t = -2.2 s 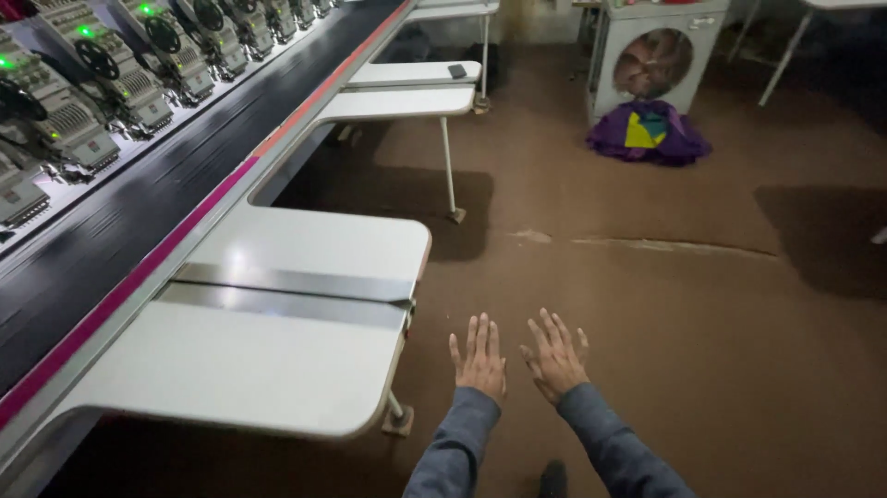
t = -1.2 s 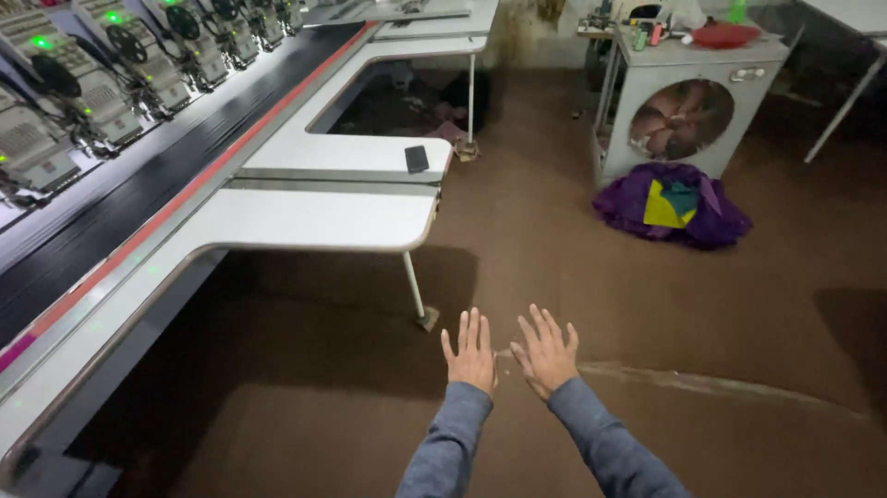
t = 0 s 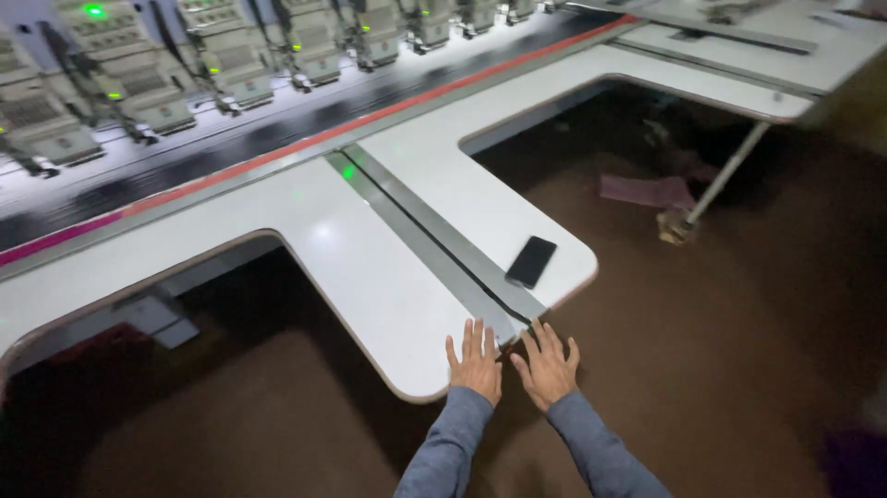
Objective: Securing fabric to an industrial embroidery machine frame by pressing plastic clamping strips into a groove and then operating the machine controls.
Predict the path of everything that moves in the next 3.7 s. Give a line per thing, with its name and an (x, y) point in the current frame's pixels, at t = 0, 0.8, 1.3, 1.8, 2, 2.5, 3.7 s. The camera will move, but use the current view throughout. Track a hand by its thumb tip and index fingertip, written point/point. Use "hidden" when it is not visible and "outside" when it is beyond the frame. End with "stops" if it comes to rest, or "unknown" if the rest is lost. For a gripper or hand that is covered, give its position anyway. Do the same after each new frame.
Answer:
left hand: (498, 364)/(489, 327) (546, 380)/(523, 349) (562, 427)/(546, 386) (605, 459)/(580, 419) (606, 457)/(582, 419) (564, 426)/(549, 399) (604, 414)/(580, 380)
right hand: (514, 355)/(522, 333) (556, 357)/(541, 334) (580, 393)/(564, 366) (606, 422)/(590, 395) (607, 420)/(594, 393) (564, 407)/(557, 386) (604, 397)/(594, 381)

